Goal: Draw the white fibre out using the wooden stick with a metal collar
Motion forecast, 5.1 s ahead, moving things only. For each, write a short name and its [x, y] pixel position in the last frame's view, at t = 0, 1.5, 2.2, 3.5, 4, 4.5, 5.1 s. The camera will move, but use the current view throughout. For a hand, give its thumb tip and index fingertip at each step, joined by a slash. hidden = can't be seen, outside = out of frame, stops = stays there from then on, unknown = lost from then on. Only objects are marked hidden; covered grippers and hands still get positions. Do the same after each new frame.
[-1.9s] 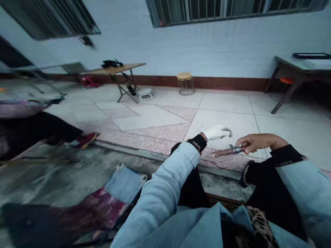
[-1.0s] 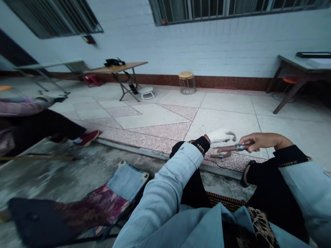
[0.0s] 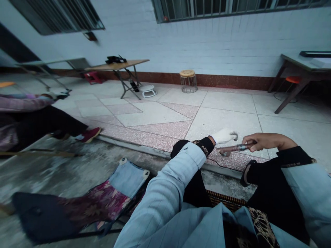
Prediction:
wooden stick with metal collar: [240, 147] [246, 126] [247, 120] [242, 128] [250, 124] [249, 123] [244, 154]
hooked wooden spindle: [226, 154] hidden [206, 170] hidden [218, 169] [219, 166] [217, 164]
right hand: [251, 153]/[246, 149] [250, 132]/[250, 128] [250, 127]/[250, 122] [249, 136]/[246, 133] [253, 131]/[255, 129] [252, 130]/[250, 128] [256, 158]/[251, 156]

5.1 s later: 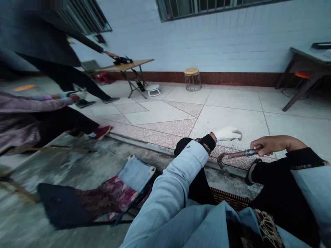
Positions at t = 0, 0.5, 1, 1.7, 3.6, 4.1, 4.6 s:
wooden stick with metal collar: [249, 152] [260, 117] [252, 147] [253, 137] [269, 100] [285, 102] [252, 114]
hooked wooden spindle: [221, 161] [227, 163] [225, 158] [233, 160] [249, 159] [237, 151] hidden
left hand: [241, 137]/[240, 141] [244, 143]/[241, 144] [243, 137]/[242, 140] [243, 136]/[241, 140] [247, 143]/[249, 139] [234, 149]/[244, 148] [246, 135]/[250, 125]
right hand: [261, 157]/[256, 154] [259, 123]/[260, 120] [266, 154]/[258, 151] [260, 143]/[261, 139] [271, 111]/[264, 108] [282, 102]/[281, 105] [252, 119]/[251, 119]

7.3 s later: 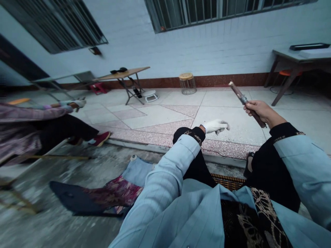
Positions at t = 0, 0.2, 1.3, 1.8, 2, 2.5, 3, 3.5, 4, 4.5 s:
wooden stick with metal collar: [245, 102] [241, 113] [239, 138] [240, 107] [241, 117] [245, 103] [242, 126] [247, 103] [236, 132] [249, 106]
left hand: [230, 127]/[229, 130] [231, 131]/[231, 133] [225, 120]/[226, 124] [231, 132]/[230, 136] [229, 131]/[229, 135] [230, 127]/[230, 131] [225, 122]/[226, 126] [232, 132]/[232, 136] [228, 124]/[228, 128] [232, 130]/[232, 133]
right hand: [244, 105]/[243, 107] [244, 118]/[245, 117] [245, 140]/[245, 140] [242, 113]/[242, 114] [245, 122]/[246, 121] [245, 107]/[244, 108] [248, 130]/[247, 130] [246, 108]/[246, 109] [247, 136]/[245, 138] [250, 111]/[251, 112]

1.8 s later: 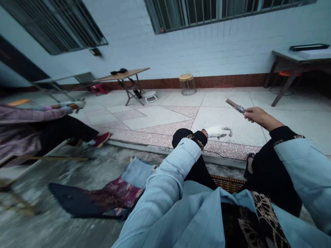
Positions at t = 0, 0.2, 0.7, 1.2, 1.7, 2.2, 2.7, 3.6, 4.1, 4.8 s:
wooden stick with metal collar: [241, 109] [242, 118] [246, 105] [242, 127] [247, 105] [237, 134] [249, 107] [243, 113] [235, 121] [236, 138]
left hand: [231, 134]/[231, 137] [230, 133]/[230, 136] [231, 129]/[230, 133] [225, 123]/[226, 127] [233, 133]/[233, 137] [228, 126]/[228, 130] [232, 131]/[233, 135] [229, 129]/[230, 133] unknown
right hand: [242, 114]/[242, 115] [246, 123]/[246, 122] [246, 109]/[244, 110] [248, 131]/[248, 131] [247, 110]/[246, 111] [247, 138]/[246, 139] [250, 112]/[251, 113] [246, 118]/[247, 117] [241, 126]/[241, 129] [241, 137]/[241, 137]

